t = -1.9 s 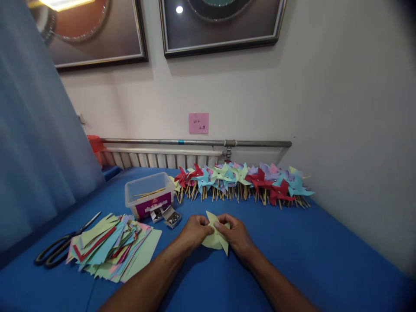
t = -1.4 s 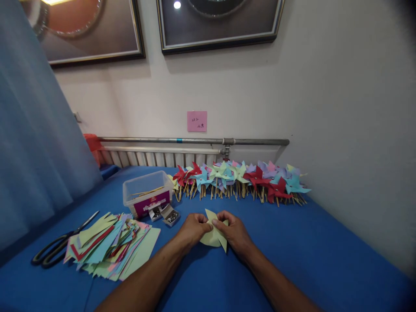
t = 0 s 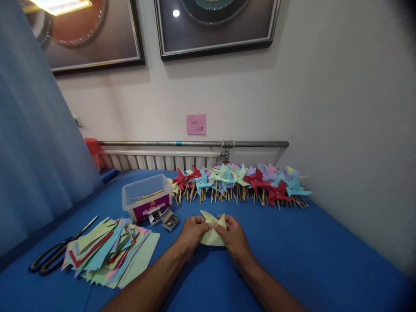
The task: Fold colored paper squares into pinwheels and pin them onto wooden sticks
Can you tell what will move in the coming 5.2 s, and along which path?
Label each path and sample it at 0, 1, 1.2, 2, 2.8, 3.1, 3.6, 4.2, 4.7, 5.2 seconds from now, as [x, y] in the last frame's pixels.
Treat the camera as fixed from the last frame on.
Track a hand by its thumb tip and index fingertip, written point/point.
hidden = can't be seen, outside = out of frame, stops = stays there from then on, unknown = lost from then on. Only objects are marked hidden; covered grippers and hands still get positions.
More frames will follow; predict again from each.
left hand: [214, 224]/[206, 226] [214, 227]/[210, 227] [213, 227]/[211, 226] [205, 221]/[204, 221] [210, 224]/[207, 224] stops
right hand: [213, 222]/[217, 217] [211, 224]/[215, 216] [212, 224]/[214, 214] [216, 224]/[210, 222] [214, 220]/[216, 215] [213, 220]/[216, 213] [213, 221]/[218, 209] [212, 223]/[215, 213] stops

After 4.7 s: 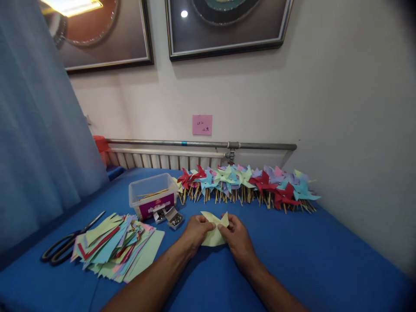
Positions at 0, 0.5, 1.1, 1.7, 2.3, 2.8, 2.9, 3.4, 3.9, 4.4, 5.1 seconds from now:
pale yellow-green paper pinwheel: [214, 229] [215, 230] [211, 223] [209, 219] [213, 221] [214, 222] [214, 222] [215, 223] [217, 225] [219, 227] [226, 221]
right hand: [217, 223]/[220, 216] [218, 225]/[219, 216] [219, 226]/[220, 207] [215, 228]/[213, 230] [217, 226]/[219, 233] [217, 227]/[219, 234] [217, 227]/[219, 234] [217, 228]/[219, 234] [217, 222]/[217, 219] [218, 225]/[215, 222] [225, 218]/[223, 219]

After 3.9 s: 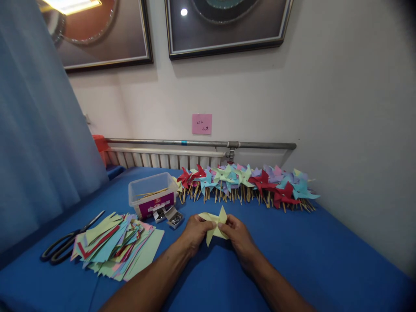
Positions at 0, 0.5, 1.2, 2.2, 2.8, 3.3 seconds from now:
pale yellow-green paper pinwheel: [216, 224] [219, 226] [225, 220] hidden [222, 222] [223, 222]
left hand: [220, 224]/[220, 222] [222, 225]/[219, 228] [175, 215]/[175, 218] stops
right hand: [217, 221]/[217, 218] [218, 224]/[214, 221] [225, 217]/[222, 218] unknown

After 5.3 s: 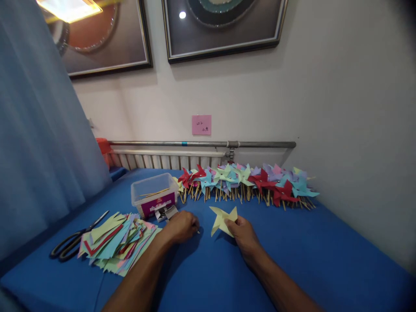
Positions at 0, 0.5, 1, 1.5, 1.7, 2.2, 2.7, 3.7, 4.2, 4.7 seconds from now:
small metal pin: [198, 232] [199, 231] [203, 224] [207, 217] hidden hidden hidden [214, 221] stops
left hand: [193, 228]/[198, 232] [197, 232]/[200, 235] [198, 228]/[200, 231] [208, 216]/[207, 219] [214, 220]/[213, 221] [215, 221]/[216, 223] [216, 220]/[215, 223] [216, 221]/[212, 219] stops
right hand: [223, 218]/[220, 217] [223, 217]/[220, 217] [223, 218]/[220, 217] [224, 215]/[221, 214] [223, 215]/[220, 213] [217, 217]/[215, 215] [216, 217]/[215, 216] [215, 218]/[214, 216] stops

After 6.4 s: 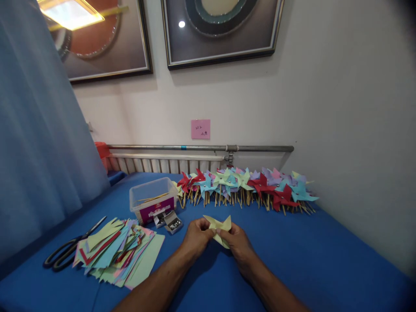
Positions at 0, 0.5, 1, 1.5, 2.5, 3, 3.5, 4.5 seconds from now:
left hand: [218, 230]/[211, 232] [218, 228]/[211, 231] [217, 230]/[210, 232] [215, 228]/[209, 230] [160, 189]/[161, 191] unknown

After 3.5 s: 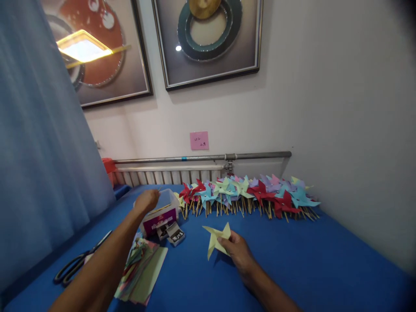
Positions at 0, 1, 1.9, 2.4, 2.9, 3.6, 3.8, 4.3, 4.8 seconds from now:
left hand: [163, 190]/[161, 194] [214, 243]/[213, 246] stops

